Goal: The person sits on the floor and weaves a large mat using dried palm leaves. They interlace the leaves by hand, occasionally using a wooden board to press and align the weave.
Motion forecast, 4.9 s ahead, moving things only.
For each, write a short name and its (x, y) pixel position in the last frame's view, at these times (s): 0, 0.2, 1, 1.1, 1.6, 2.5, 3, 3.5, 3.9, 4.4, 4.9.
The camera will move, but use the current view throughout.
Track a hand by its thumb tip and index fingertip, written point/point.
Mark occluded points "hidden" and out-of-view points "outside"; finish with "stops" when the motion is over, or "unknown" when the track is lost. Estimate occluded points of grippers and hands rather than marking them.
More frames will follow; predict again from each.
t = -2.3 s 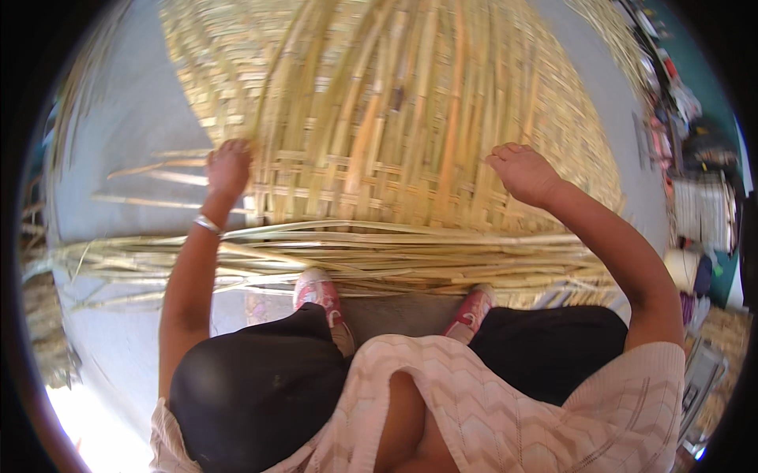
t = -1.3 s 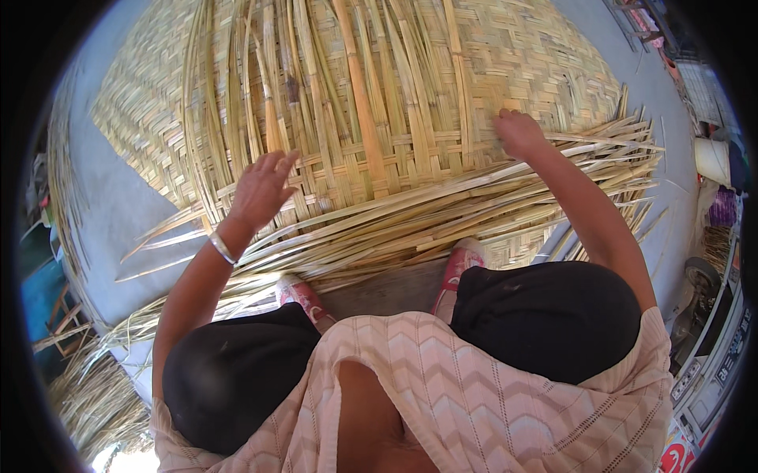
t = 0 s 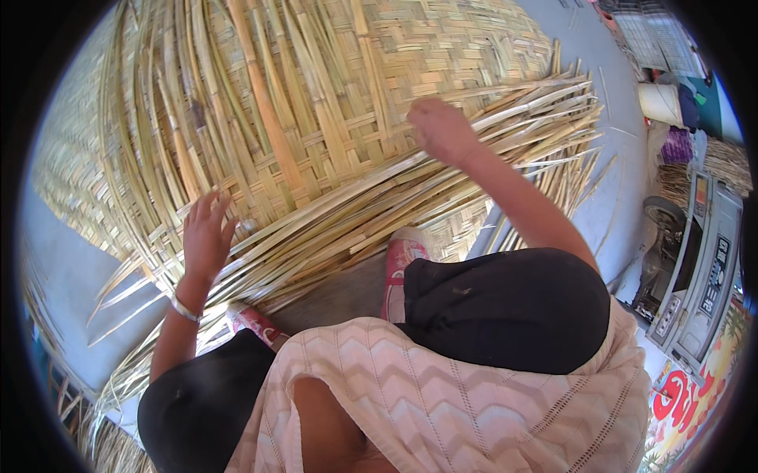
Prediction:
long dried palm leaf strip: hidden (347, 195) (364, 157) (376, 146) (377, 121) (290, 93) outside hidden (292, 60) (300, 92) (350, 80)
left hand: (235, 226)/(230, 200) (246, 247)/(243, 237) (206, 253)/(198, 271) (206, 252)/(197, 270) (195, 256)/(189, 266) (150, 8)/(170, 20) unknown
right hand: (420, 129)/(415, 121) (422, 160)/(420, 152) (415, 136)/(392, 141) (432, 123)/(410, 121) (437, 85)/(412, 87) (305, 120)/(308, 106) (281, 79)/(278, 86) unknown

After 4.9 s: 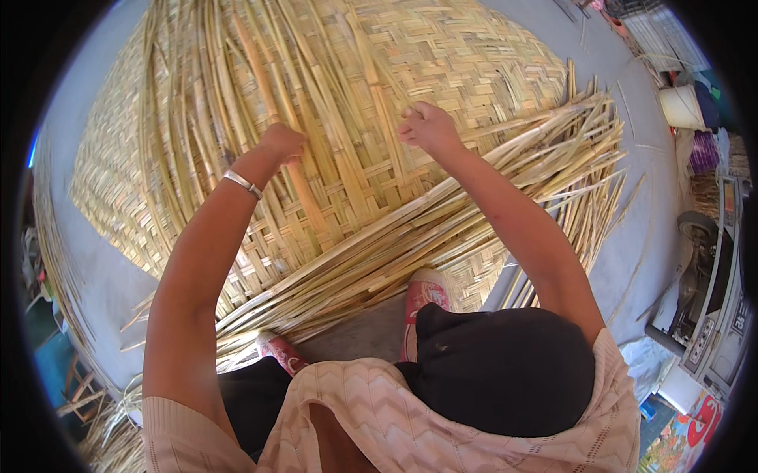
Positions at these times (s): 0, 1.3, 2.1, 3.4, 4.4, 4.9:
long dried palm leaf strip: (367, 128) (364, 117) (366, 116) (377, 117) (348, 117) (329, 153)
left hand: (306, 136)/(303, 140) (318, 97)/(327, 113) (322, 83)/(336, 97) (371, 120)/(359, 122) (241, 116)/(250, 112) (254, 194)/(255, 194)
right hand: (406, 111)/(401, 118) (393, 96)/(388, 101) (392, 94)/(387, 100) (400, 102)/(394, 106) (404, 119)/(408, 127) (410, 129)/(417, 132)

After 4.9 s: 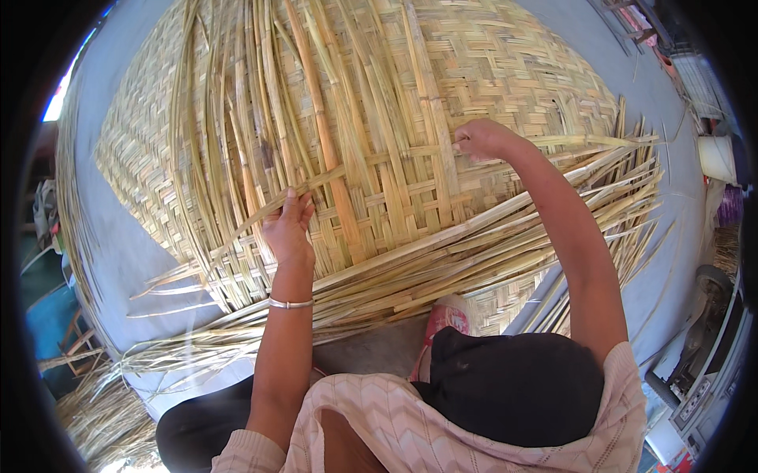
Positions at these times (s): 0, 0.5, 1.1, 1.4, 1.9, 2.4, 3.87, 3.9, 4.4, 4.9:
long dried palm leaf strip: (373, 161) (395, 161) (397, 161) (372, 166) (376, 176) (385, 181) (371, 185) (371, 185) (364, 182) (361, 183)
left hand: (289, 192)/(290, 192) (300, 184)/(305, 186) (275, 197)/(279, 199) (315, 181)/(312, 183) (337, 183)/(319, 188) (365, 202)/(357, 178) (437, 188)/(406, 180) (437, 188)/(406, 180) (432, 187)/(404, 180) (436, 144)/(423, 138)
right hand: (459, 148)/(465, 152) (473, 151)/(478, 152) (473, 147)/(479, 148) (465, 153)/(467, 150) (460, 163)/(466, 162) (461, 168)/(470, 162) (451, 194)/(443, 184) (451, 193)/(442, 184) (442, 189)/(435, 183) (463, 199)/(458, 196)

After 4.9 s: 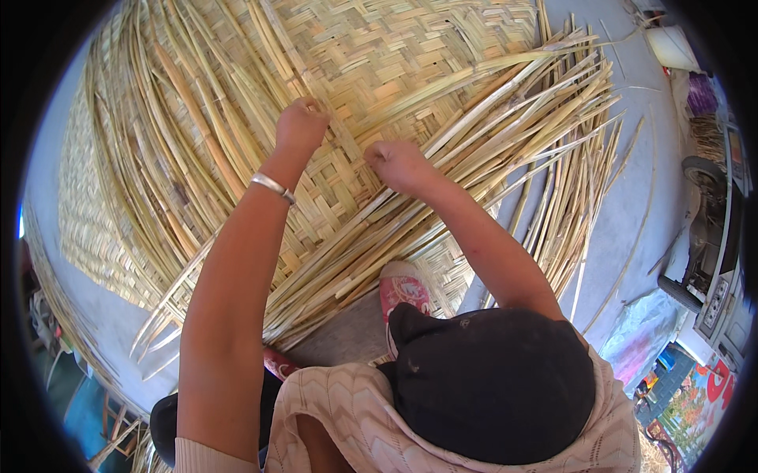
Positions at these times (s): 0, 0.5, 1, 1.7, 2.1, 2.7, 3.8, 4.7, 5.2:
long dried palm leaf strip: (296, 174) (296, 174) (296, 174) (312, 157) (312, 162) (317, 171) (319, 175) (315, 170) (319, 164)
left hand: (328, 115)/(316, 114) (327, 119)/(313, 123) (188, 209)/(184, 205) (195, 251)/(195, 253) (189, 250)/(188, 252) (225, 200)/(218, 202) (230, 185)/(228, 181) (162, 236)/(171, 228) (174, 274)/(177, 274)
right hand: (374, 159)/(369, 157) (367, 166)/(367, 167) (360, 169)/(347, 146) (250, 204)/(253, 191) (250, 212)/(262, 200) (239, 195)/(251, 192) (243, 190)/(255, 182) (259, 198)/(260, 193) (265, 195)/(260, 195)

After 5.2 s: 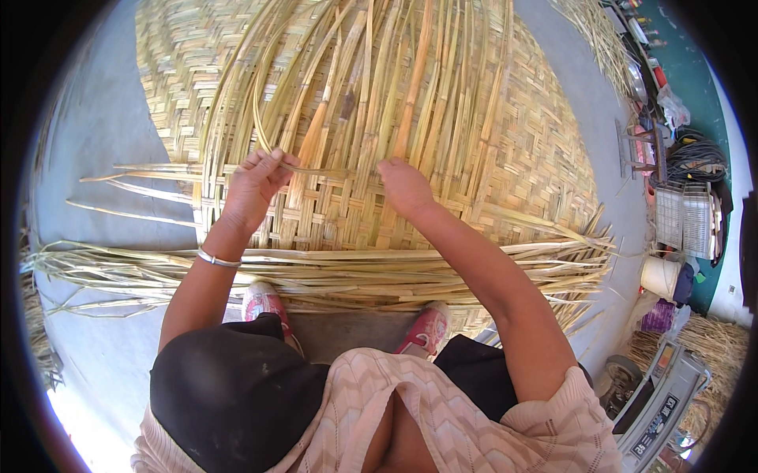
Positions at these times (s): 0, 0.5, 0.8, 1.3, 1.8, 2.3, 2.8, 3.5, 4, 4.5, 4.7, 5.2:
left hand: (276, 151)/(280, 155) (210, 154)/(219, 153) (240, 138)/(249, 136) (312, 150)/(307, 139) (312, 137)/(313, 126) (344, 140)/(337, 129) (336, 138)/(341, 130) (292, 95)/(299, 97) (250, 148)/(252, 147) (237, 146)/(247, 143) (247, 149)/(257, 127) (268, 136)/(259, 131)
right hand: (392, 181)/(387, 176) (347, 178)/(346, 172) (335, 176)/(340, 174) (336, 164)/(346, 166) (339, 160)/(350, 164) (345, 162)/(352, 166) (341, 170)/(347, 165) (341, 173)/(344, 168) (347, 168)/(349, 164) (291, 170)/(298, 160) (287, 167)/(299, 165) (293, 160)/(303, 161)

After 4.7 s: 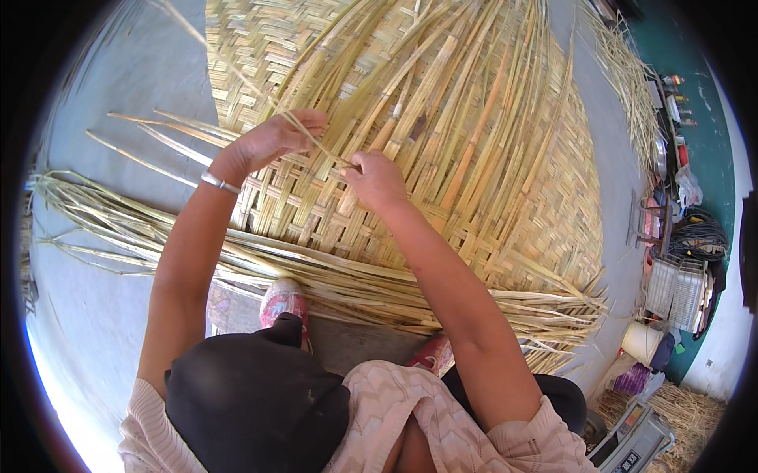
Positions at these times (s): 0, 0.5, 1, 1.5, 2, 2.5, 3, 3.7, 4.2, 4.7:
left hand: (313, 141)/(324, 121) (329, 133)/(320, 125) (342, 127)/(348, 110) (366, 136)/(353, 106) (358, 133)/(348, 113) (360, 121)/(359, 117) (332, 87)/(341, 94) (283, 110)/(287, 110) (253, 122)/(259, 126) (270, 110)/(278, 102)
right hand: (345, 171)/(355, 171) (353, 165)/(361, 169) (357, 161)/(367, 168) (361, 160)/(368, 171) (361, 161)/(369, 173) (350, 166)/(360, 166) (349, 168)/(356, 171) (353, 167)/(356, 174) (347, 161)/(349, 157) (301, 145)/(314, 149)

